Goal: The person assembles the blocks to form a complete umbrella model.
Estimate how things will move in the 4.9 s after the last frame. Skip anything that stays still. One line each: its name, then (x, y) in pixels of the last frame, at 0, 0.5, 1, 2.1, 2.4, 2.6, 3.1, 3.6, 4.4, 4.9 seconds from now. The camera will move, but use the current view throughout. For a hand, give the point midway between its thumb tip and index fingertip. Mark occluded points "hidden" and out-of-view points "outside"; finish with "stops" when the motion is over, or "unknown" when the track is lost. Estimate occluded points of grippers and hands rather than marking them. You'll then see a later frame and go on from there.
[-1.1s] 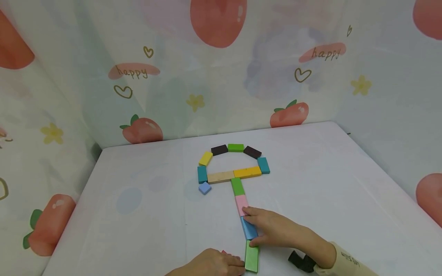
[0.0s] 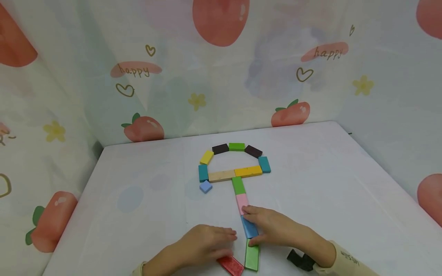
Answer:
small blue square block: (206, 186) (206, 186) (206, 189) (206, 197) (205, 197) (206, 198) (206, 208) (207, 218) (208, 233) (211, 244)
left hand: (243, 244) (221, 197) (217, 188) (216, 199) (217, 197) (217, 199) (217, 209) (218, 218) (219, 235) (221, 246)
right hand: (252, 230) (248, 242) (239, 271) outside stops

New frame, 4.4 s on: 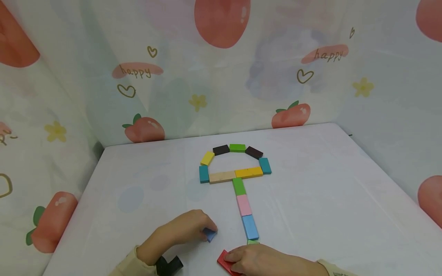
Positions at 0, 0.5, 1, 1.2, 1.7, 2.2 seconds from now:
small blue square block: (209, 234) (212, 245) (213, 247) (214, 248) stops
left hand: (220, 236) (222, 247) (223, 249) (224, 249) stops

